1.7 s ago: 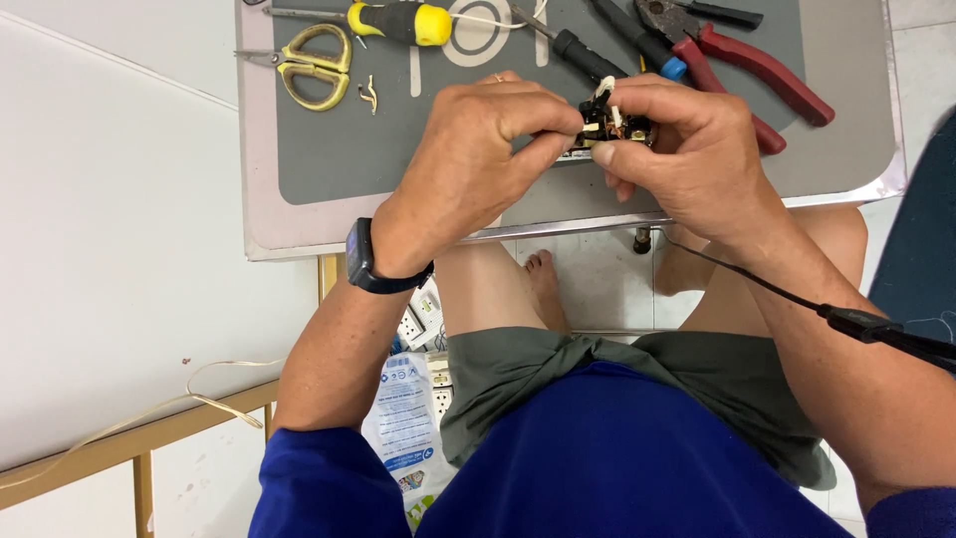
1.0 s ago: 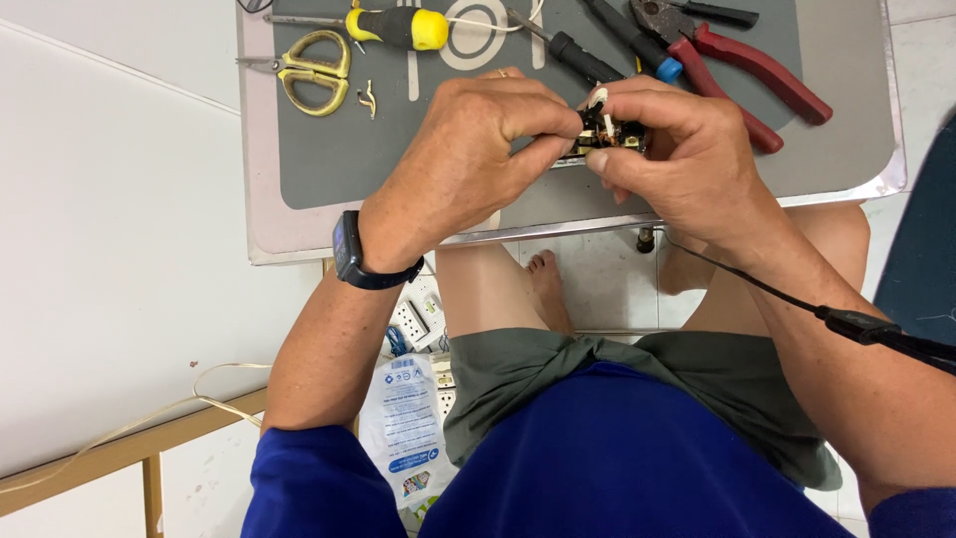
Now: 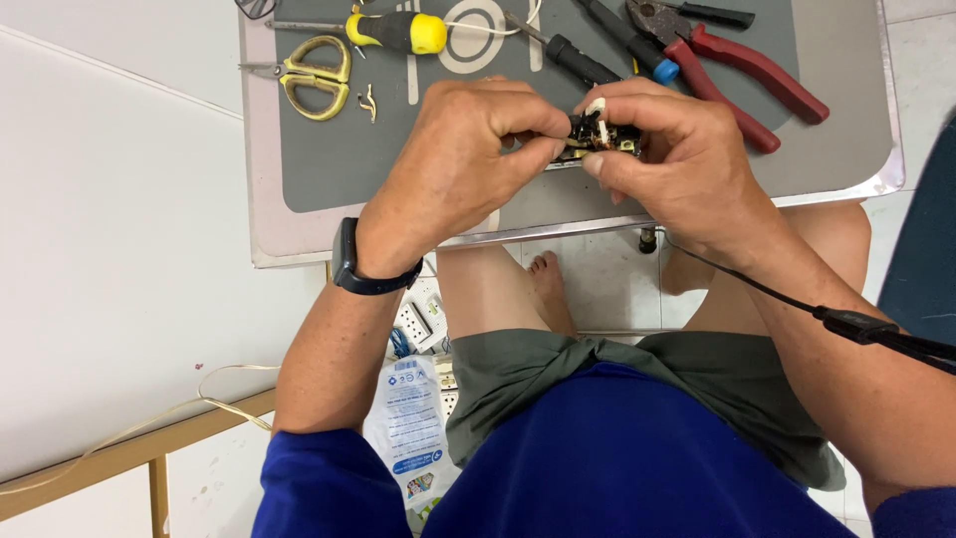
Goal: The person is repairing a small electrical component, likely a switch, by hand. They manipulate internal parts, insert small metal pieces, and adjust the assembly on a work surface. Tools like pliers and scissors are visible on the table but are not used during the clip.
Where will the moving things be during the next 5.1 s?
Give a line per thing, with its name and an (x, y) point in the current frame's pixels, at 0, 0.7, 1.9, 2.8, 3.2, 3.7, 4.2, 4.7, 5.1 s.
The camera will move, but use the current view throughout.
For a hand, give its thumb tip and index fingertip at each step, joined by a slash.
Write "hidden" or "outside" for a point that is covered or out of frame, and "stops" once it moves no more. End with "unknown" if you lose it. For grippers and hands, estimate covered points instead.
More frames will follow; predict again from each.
black electrical switch body with brass contacts: (599, 142) (602, 135) (600, 135) (598, 146) (596, 149) (584, 147) (579, 158) stops
small black lever with white tip: (589, 117) (590, 119) (587, 112) (579, 102) (581, 110) (571, 127) (571, 143) stops
left hand: (558, 131)/(565, 143) (552, 143)/(558, 126) (564, 128)/(559, 101) (558, 137)/(571, 111) (567, 133)/(573, 114) (555, 154)/(565, 127) (569, 181)/(566, 134) (560, 176)/(570, 147) (566, 179)/(576, 141)
right hand: (581, 159)/(574, 123) (594, 148)/(583, 119) (591, 146)/(575, 116) (583, 137)/(585, 144) (585, 144)/(578, 138) (579, 173)/(565, 134) (588, 176)/(571, 143) (590, 175)/(574, 141) (589, 173)/(575, 133)

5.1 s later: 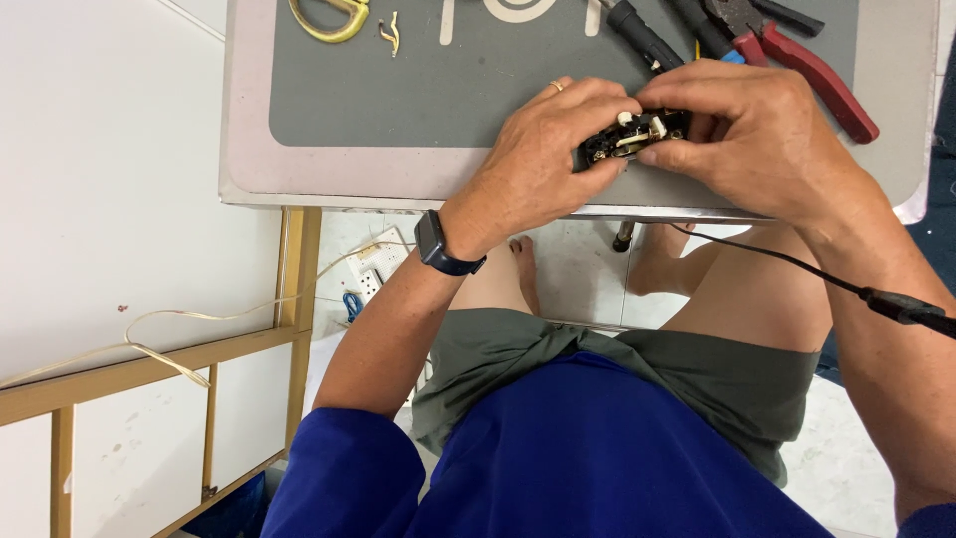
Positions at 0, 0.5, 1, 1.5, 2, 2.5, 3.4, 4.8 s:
small brass contact strip: hidden hidden hidden hidden hidden (610, 134) hidden (495, 81)
left hand: (614, 157)/(636, 117) (608, 152)/(596, 144) (606, 155)/(616, 125) (607, 152)/(627, 114) (615, 146)/(618, 111) (609, 131)/(593, 145) (518, 111)/(501, 118) (611, 145)/(616, 118)
right hand: (639, 155)/(634, 109) (631, 129)/(629, 98) (639, 140)/(638, 84) (645, 107)/(640, 103) (653, 104)/(635, 107) (637, 116)/(626, 116) (639, 142)/(620, 119) (637, 125)/(644, 122)

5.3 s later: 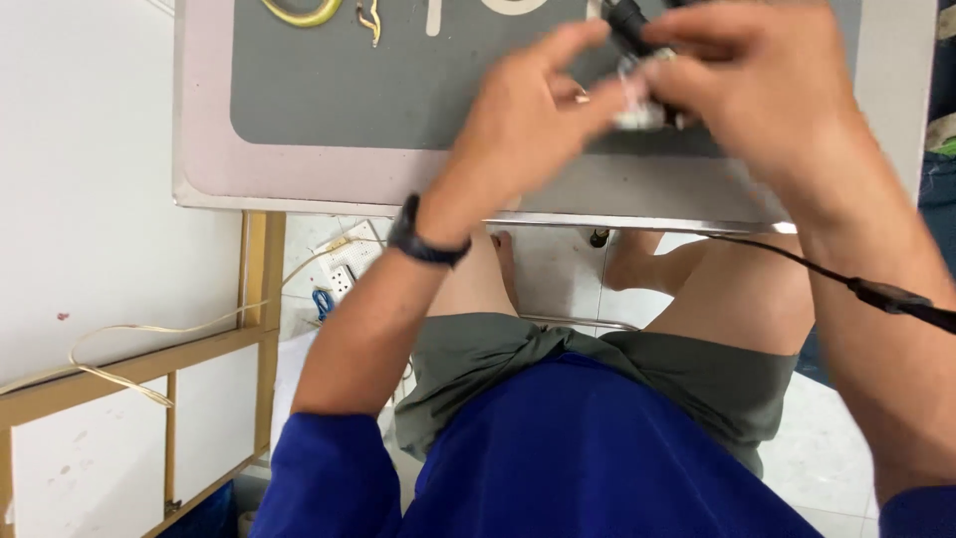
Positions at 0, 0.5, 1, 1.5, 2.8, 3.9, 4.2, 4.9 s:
black electrical switch body with brass contacts: (645, 102) (581, 46) (606, 116) (636, 95) (613, 28) (618, 6) (808, 20) (765, 104)
small black lever with white tip: hidden hidden (622, 95) hidden (587, 83) stops
left hand: (637, 83)/(613, 35) outside/(545, 33) (582, 122)/(589, 87) (616, 115)/(623, 80) (570, 97)/(571, 46) (508, 43)/(532, 30) (590, 84)/(578, 44) (618, 100)/(614, 99)
right hand: (645, 68)/(653, 32) (648, 17)/(617, 28) (625, 143)/(630, 70) (656, 119)/(670, 21) (672, 19)/outside (638, 11)/outside (803, 67)/outside (730, 138)/(792, 62)

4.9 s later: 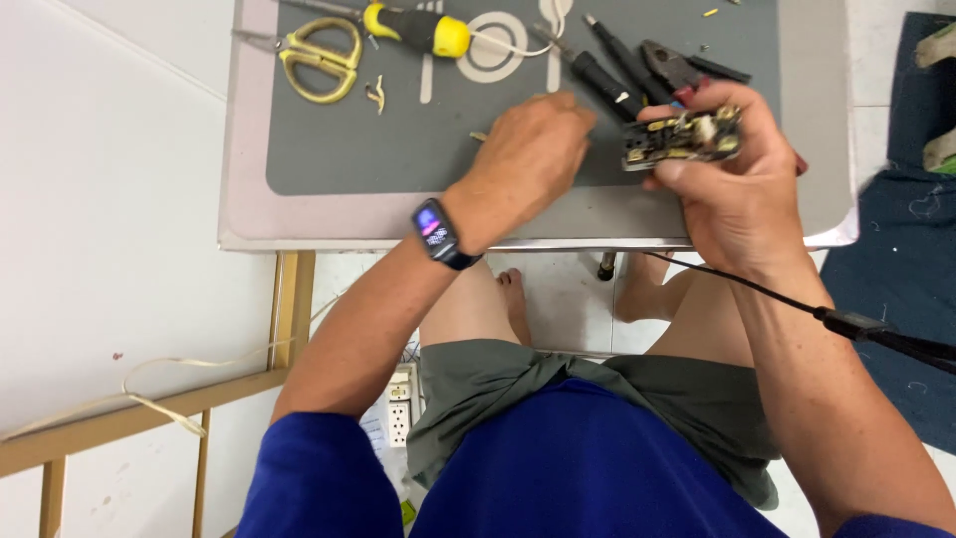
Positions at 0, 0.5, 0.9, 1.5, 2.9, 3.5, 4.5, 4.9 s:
black electrical switch body with brass contacts: (683, 139) (621, 142) (619, 148) (600, 173) (603, 179) (600, 184) (598, 181) (582, 175)
small brass screw terminal: hidden hidden (536, 180) (524, 175) (575, 167) (583, 168) hidden hidden
left hand: (577, 144)/(574, 144) (509, 141)/(506, 151) (529, 186)/(547, 172) (514, 183)/(541, 150) (549, 169)/(538, 184) (563, 163)/(573, 179) (575, 208)/(568, 161) (489, 167)/(490, 142)
right hand: (660, 168)/(698, 105) (612, 173)/(635, 118) (608, 176)/(626, 125) (603, 186)/(607, 149) (606, 183)/(603, 170) (603, 198)/(599, 162) (611, 199)/(603, 143) (597, 190)/(589, 149)

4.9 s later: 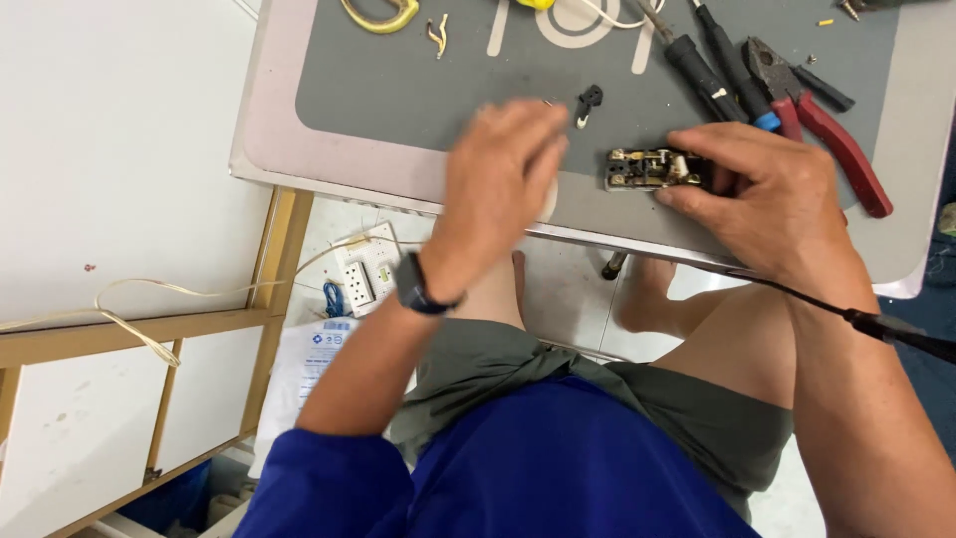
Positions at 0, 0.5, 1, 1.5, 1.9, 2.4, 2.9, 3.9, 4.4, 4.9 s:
small black lever with white tip: (589, 105) (599, 116) (612, 131) (643, 149) (640, 130) (658, 155) (659, 149) (659, 158) (643, 161) (657, 155)
left hand: (560, 141)/(566, 113) (591, 72)/(573, 85) (593, 143)/(625, 112) (623, 155)/(641, 142) (624, 133)/(643, 118) (637, 150)/(655, 156) (646, 143)/(657, 136) (647, 146)/(657, 137) (625, 165)/(633, 167) (644, 143)/(628, 168)
right hand: (666, 189)/(671, 142) (682, 181)/(697, 128) (655, 185)/(680, 122) (663, 166)/(659, 134) (661, 162)/(665, 132) (669, 159)/(666, 137) stops

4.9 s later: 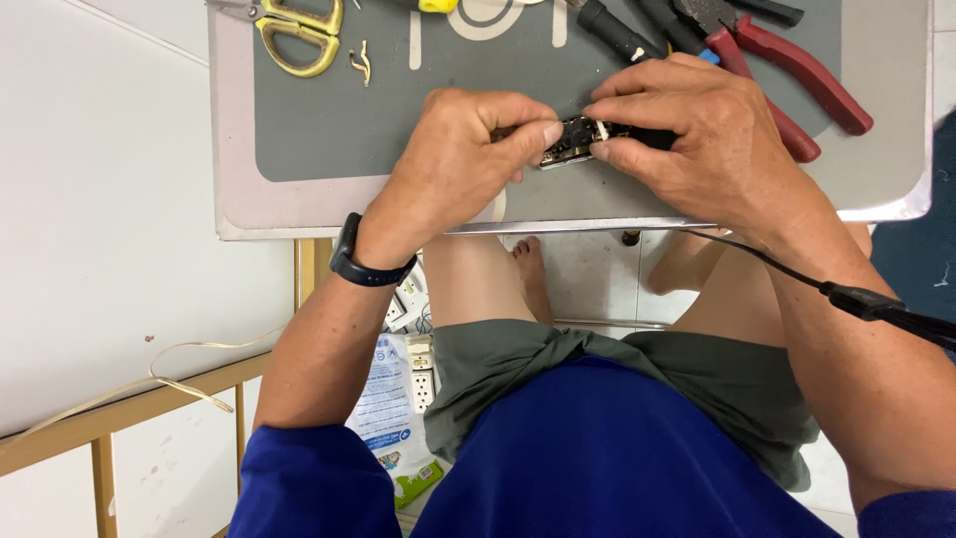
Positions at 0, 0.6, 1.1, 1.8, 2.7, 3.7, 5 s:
small black lever with white tip: (572, 134) (567, 137) (573, 131) hidden (579, 116) (582, 115) (588, 127)
left hand: (555, 126)/(549, 154) (549, 134)/(550, 150) (544, 135)/(564, 147) (576, 140)/(575, 134) (572, 124)/(579, 75) (477, 119)/(484, 88) (543, 164)/(525, 97)
right hand: (593, 130)/(584, 116) (591, 131)/(586, 116) (592, 132)/(589, 118) (594, 134)/(595, 121) (588, 153)/(584, 117) (585, 133)/(588, 116) (592, 140)/(587, 128)

